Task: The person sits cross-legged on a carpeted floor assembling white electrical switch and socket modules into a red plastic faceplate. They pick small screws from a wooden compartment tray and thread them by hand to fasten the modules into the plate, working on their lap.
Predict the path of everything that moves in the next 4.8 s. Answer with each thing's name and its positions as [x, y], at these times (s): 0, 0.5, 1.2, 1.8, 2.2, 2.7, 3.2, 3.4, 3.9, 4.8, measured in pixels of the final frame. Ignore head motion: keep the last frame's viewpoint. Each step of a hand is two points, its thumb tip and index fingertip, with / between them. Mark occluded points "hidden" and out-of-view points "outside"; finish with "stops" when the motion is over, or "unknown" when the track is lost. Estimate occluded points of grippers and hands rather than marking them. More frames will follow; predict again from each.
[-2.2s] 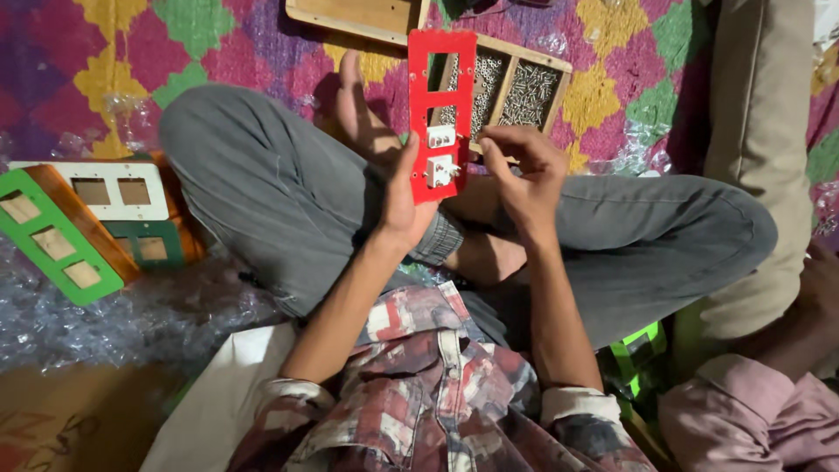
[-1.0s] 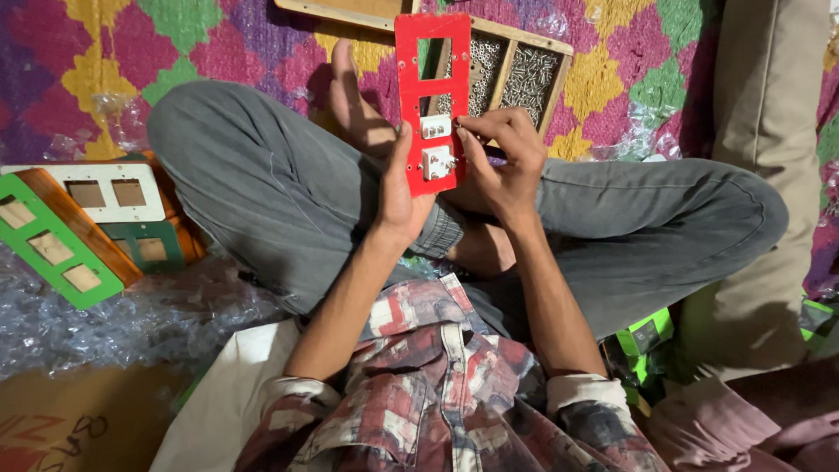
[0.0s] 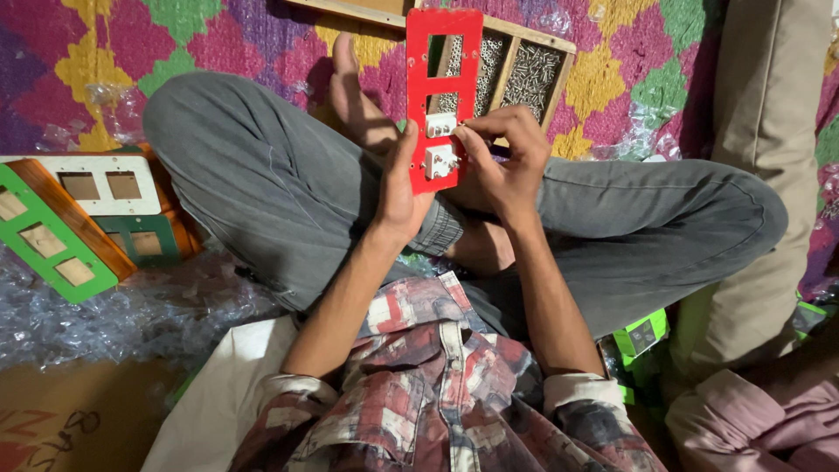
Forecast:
red faceplate with white switch and socket: [440, 100] [423, 97] [423, 98] [423, 96] [425, 96] [463, 87] [445, 116] stops
left hand: [404, 126]/[444, 110] [386, 122]/[434, 107] [385, 121]/[432, 105] [385, 122]/[432, 104] [388, 124]/[434, 106] [445, 146]/[426, 96] [450, 140]/[453, 122] [455, 144]/[453, 122] stops
right hand: [461, 128]/[472, 122] [452, 138]/[464, 123] [449, 140]/[466, 117] [448, 139]/[461, 122] [451, 136]/[467, 124] [484, 133]/[486, 112] [525, 100]/[529, 85] [521, 107]/[525, 89] stops

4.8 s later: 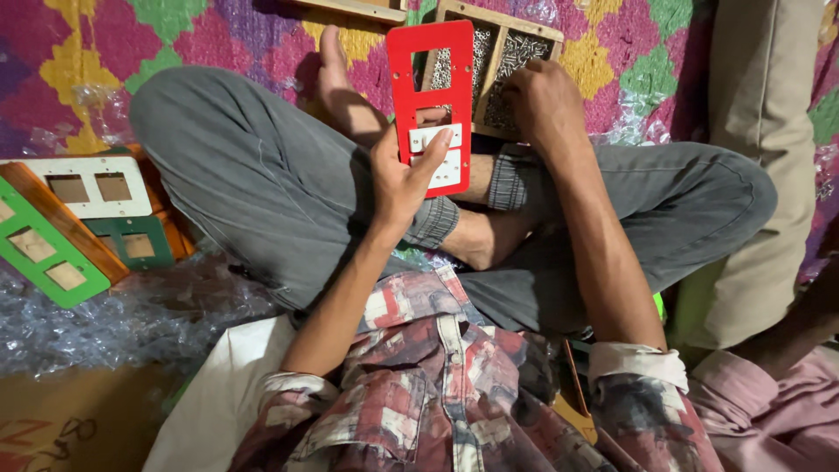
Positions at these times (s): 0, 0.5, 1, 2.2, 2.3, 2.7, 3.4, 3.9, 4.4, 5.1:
red faceplate with white switch and socket: [433, 110] [431, 109] [430, 108] [432, 106] [432, 104] [401, 91] [461, 142] [410, 102] [384, 101] [423, 108]
left hand: [447, 134]/[440, 113] [446, 134]/[438, 113] [444, 133]/[438, 113] [443, 131]/[430, 111] [444, 131]/[431, 111] [426, 118]/[410, 94] [469, 180]/[486, 119] [408, 126]/[421, 91] [369, 112]/[399, 83] [391, 114]/[428, 97]
right hand: [508, 92]/[509, 83] [517, 86]/[513, 79] [517, 78]/[513, 74] [458, 139]/[456, 131] [457, 138]/[457, 131] [450, 132]/[451, 121] [536, 104]/[523, 114] [487, 89]/[487, 73] [461, 96]/[460, 94] [468, 106]/[471, 91]

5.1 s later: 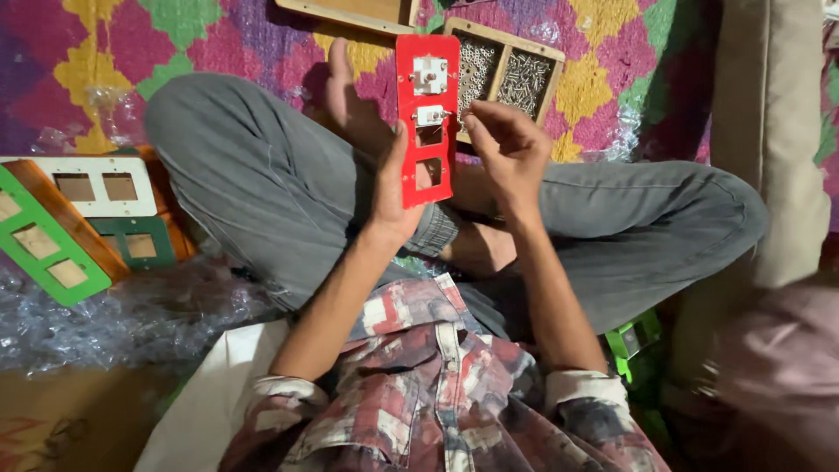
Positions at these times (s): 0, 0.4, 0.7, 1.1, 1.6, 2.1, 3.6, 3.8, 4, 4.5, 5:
red faceplate with white switch and socket: [427, 121] [430, 123] [429, 123] [431, 123] [425, 122] [425, 122] [423, 120] [422, 120] [406, 111] [449, 89] [430, 135]
small metal nut: [464, 114] [452, 117] [450, 117] [455, 119] [449, 117] [448, 117] [446, 113] [446, 113] hidden hidden hidden
left hand: [396, 126]/[432, 111] [397, 127]/[438, 112] [397, 128]/[438, 115] [395, 127]/[441, 116] [386, 126]/[433, 112] [385, 126]/[432, 111] [384, 126]/[431, 110] [383, 125]/[429, 110] [382, 130]/[419, 109] [403, 137]/[393, 95] [429, 153]/[423, 128]
right hand: [472, 121]/[474, 106] [457, 124]/[460, 111] [455, 126]/[458, 113] [451, 130]/[469, 114] [450, 138]/[460, 118] [449, 138]/[459, 113] [448, 138]/[460, 114] [446, 132]/[461, 117] [429, 182]/[458, 123] [508, 121]/[493, 110] [539, 98]/[516, 95]

